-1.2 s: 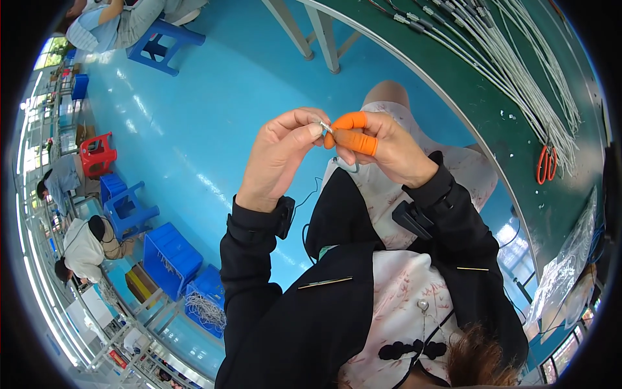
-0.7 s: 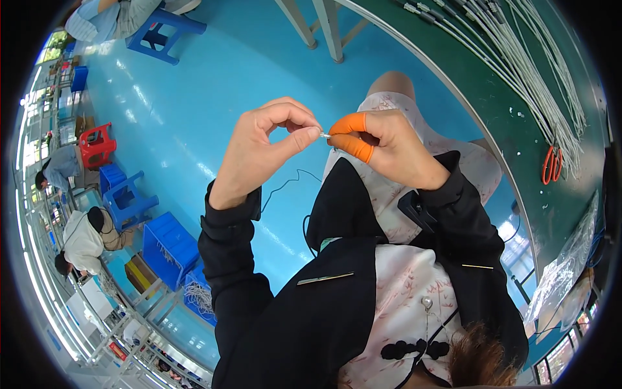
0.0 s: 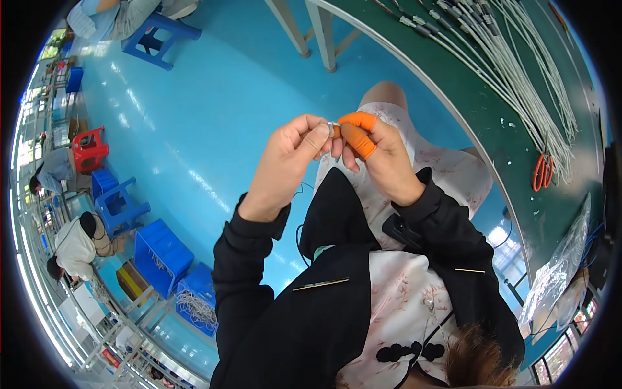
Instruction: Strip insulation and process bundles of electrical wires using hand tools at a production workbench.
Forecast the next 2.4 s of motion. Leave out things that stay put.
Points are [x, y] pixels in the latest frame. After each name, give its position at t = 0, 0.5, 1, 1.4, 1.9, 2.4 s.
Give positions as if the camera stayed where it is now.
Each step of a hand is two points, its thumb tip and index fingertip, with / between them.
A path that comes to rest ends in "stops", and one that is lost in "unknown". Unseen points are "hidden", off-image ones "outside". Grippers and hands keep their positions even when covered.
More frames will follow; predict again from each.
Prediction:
grey cable with stripped end: [333, 125] [329, 133] [338, 128] [336, 133] [328, 138] [352, 127]
left hand: [329, 132]/[336, 140] [320, 134]/[317, 121] [330, 134]/[330, 128] [334, 145]/[331, 140] [323, 144]/[321, 129] [346, 134]/[347, 133]
right hand: [344, 134]/[333, 133] [341, 138]/[330, 144] [347, 139]/[340, 143] [350, 136]/[338, 141] [340, 146]/[333, 143] [360, 136]/[351, 135]

